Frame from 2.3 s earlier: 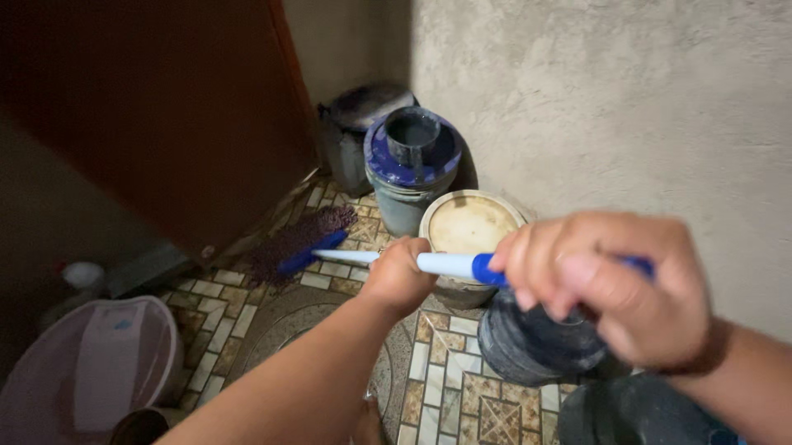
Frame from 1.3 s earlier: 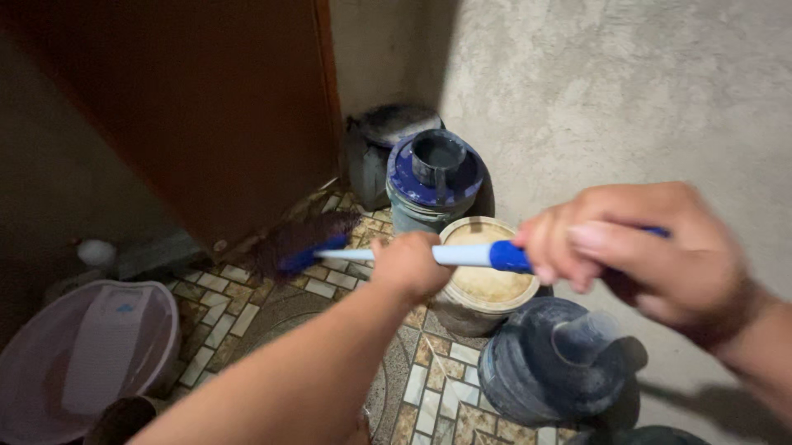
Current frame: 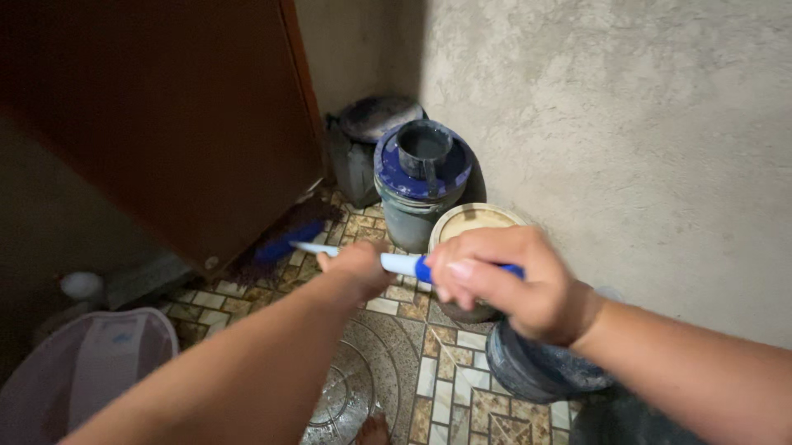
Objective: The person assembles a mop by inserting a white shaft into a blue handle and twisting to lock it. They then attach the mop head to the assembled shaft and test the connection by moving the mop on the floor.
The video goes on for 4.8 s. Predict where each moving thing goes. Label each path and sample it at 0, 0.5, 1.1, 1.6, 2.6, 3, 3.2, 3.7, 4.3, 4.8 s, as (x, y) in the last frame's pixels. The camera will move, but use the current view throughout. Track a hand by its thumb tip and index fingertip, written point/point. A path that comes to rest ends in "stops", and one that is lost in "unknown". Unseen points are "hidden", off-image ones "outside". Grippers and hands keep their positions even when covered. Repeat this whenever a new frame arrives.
mop with white shaft and blue grip: (390, 262) (483, 304) (375, 257) (389, 270) (380, 266) (385, 268) (440, 276) (458, 291) (389, 277) (517, 277)
left hand: (398, 271)/(392, 259) (480, 311)/(461, 294) (384, 266)/(377, 265) (395, 282)/(387, 266) (388, 275)/(384, 269) (390, 273)/(383, 270) (439, 279)/(423, 277) (450, 296)/(442, 290) (397, 281)/(388, 278) (514, 280)/(487, 282)
right hand: (462, 269)/(472, 304) (709, 316)/(710, 371) (444, 270)/(449, 300) (473, 287)/(481, 314) (461, 280)/(467, 308) (468, 279)/(468, 305) (598, 260)/(601, 309) (668, 286)/(678, 339) (483, 280)/(490, 318) outside

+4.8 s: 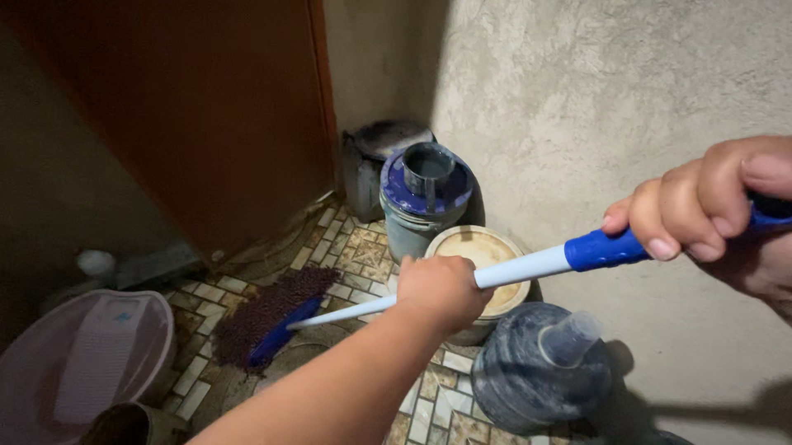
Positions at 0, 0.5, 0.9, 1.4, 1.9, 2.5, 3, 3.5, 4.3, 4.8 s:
mop with white shaft and blue grip: (483, 278) (409, 280) (355, 301) (459, 301) (378, 308) (453, 296) (438, 263) (357, 276) (454, 293) (367, 269)
left hand: (487, 288)/(464, 290) (418, 290)/(416, 289) (360, 312)/(363, 307) (461, 306)/(453, 307) (385, 320)/(385, 316) (459, 308)/(453, 306) (450, 275)/(443, 282) (364, 288)/(368, 289) (462, 309)/(452, 306) (372, 288)/(369, 273)
right hand: (728, 161)/(727, 229) (576, 237)/(573, 284) (443, 305)/(450, 345) (707, 211)/(708, 279) (513, 308)/(518, 346) (667, 252)/(673, 303) (662, 177)/(651, 245) (424, 272)/(428, 313) (650, 289)/(650, 339) (437, 271)/(439, 308)

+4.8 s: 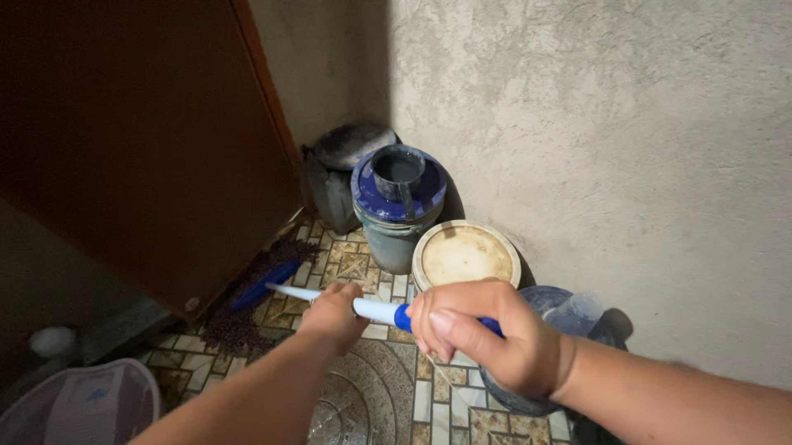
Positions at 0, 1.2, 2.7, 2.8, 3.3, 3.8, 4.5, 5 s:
mop with white shaft and blue grip: (364, 308) (396, 267) (365, 269) (357, 285) (484, 293) (472, 305) (364, 269) (452, 282)
left hand: (370, 317)/(363, 301) (405, 277)/(400, 275) (380, 285)/(372, 280) (377, 298)/(362, 290) (496, 308)/(475, 300) (479, 319)/(467, 317) (381, 280)/(370, 269) (455, 290)/(446, 288)
right hand: (449, 317)/(458, 354) (514, 244)/(508, 288) (437, 257)/(431, 296) (422, 291)/(424, 324) (720, 267)/(710, 321) (751, 293)/(716, 355) (432, 281)/(431, 304) (679, 228)/(668, 277)

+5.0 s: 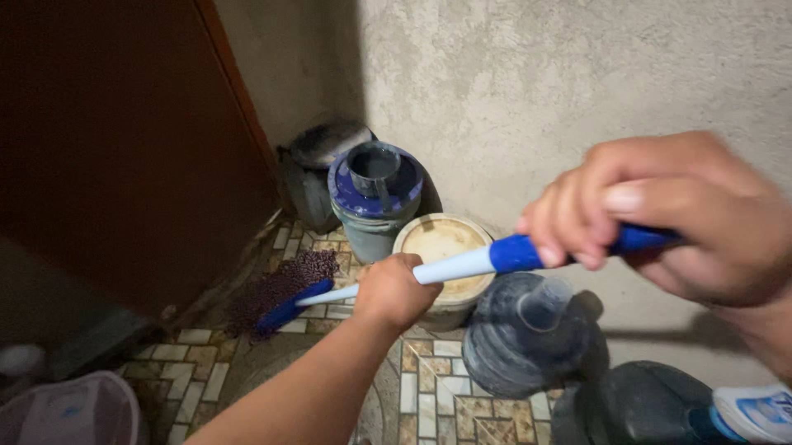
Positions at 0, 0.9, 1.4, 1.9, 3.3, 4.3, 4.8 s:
mop with white shaft and blue grip: (424, 273) (339, 269) (310, 225) (342, 198) (308, 188) (401, 216) (321, 239)
left hand: (431, 283)/(423, 281) (366, 280)/(361, 279) (351, 236)/(343, 230) (375, 211)/(355, 215) (322, 215)/(321, 217) (391, 239)/(384, 240) (326, 264)/(324, 260)
right hand: (617, 207)/(611, 253) (415, 255)/(423, 287) (361, 149)/(363, 184) (425, 45)/(421, 69) (335, 52)/(352, 64) (538, 71)/(530, 96) (379, 182)/(387, 188)

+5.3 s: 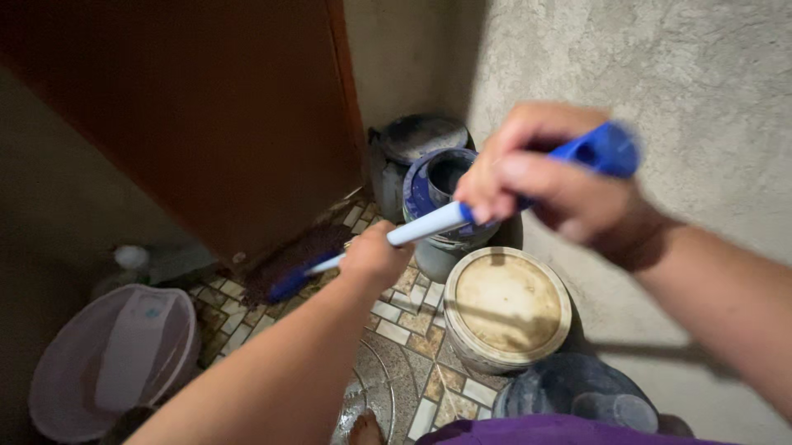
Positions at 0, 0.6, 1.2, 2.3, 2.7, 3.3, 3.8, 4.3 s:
mop with white shaft and blue grip: (397, 236) (450, 281) (365, 282) (394, 319) (338, 318) (461, 322) (364, 326) (418, 306)
left hand: (412, 245)/(396, 239) (446, 289)/(433, 277) (377, 286)/(366, 277) (395, 308)/(403, 291) (352, 317)/(340, 306) (456, 318)/(448, 320) (372, 328)/(367, 325) (423, 297)/(414, 290)
right hand: (508, 170)/(511, 192) (700, 148)/(697, 178) (481, 220)/(484, 231) (622, 197)/(615, 233) (441, 307)/(446, 312) (775, 193)/(742, 232) (509, 287)/(515, 300) (682, 159)/(667, 181)

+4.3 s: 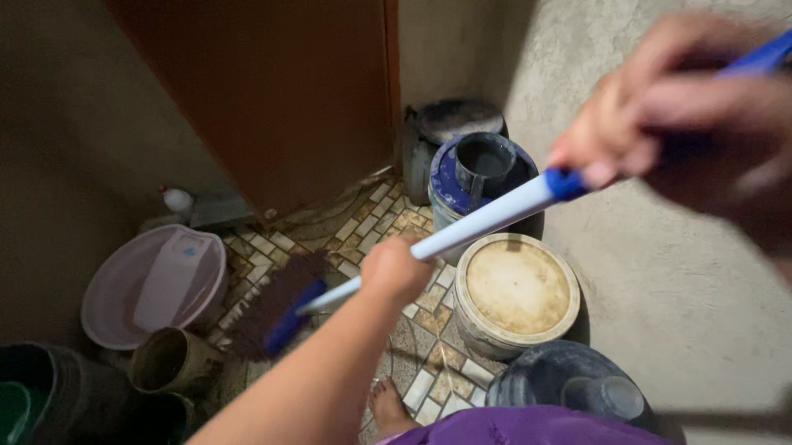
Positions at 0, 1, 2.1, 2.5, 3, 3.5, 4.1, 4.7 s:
mop with white shaft and blue grip: (422, 250) (310, 177) (258, 146) (260, 196) (274, 187) (282, 219) (273, 310) (269, 247)
left hand: (432, 257)/(425, 251) (333, 201)/(329, 200) (278, 171)/(274, 185) (284, 220)/(279, 236) (293, 215)/(283, 219) (294, 218)/(287, 222) (305, 353)/(286, 368) (287, 288)/(281, 296)
right hand: (663, 99)/(650, 122) (273, 63)/(293, 89) (200, 12)/(218, 35) (207, 70)/(224, 83) outside/(221, 6) unknown

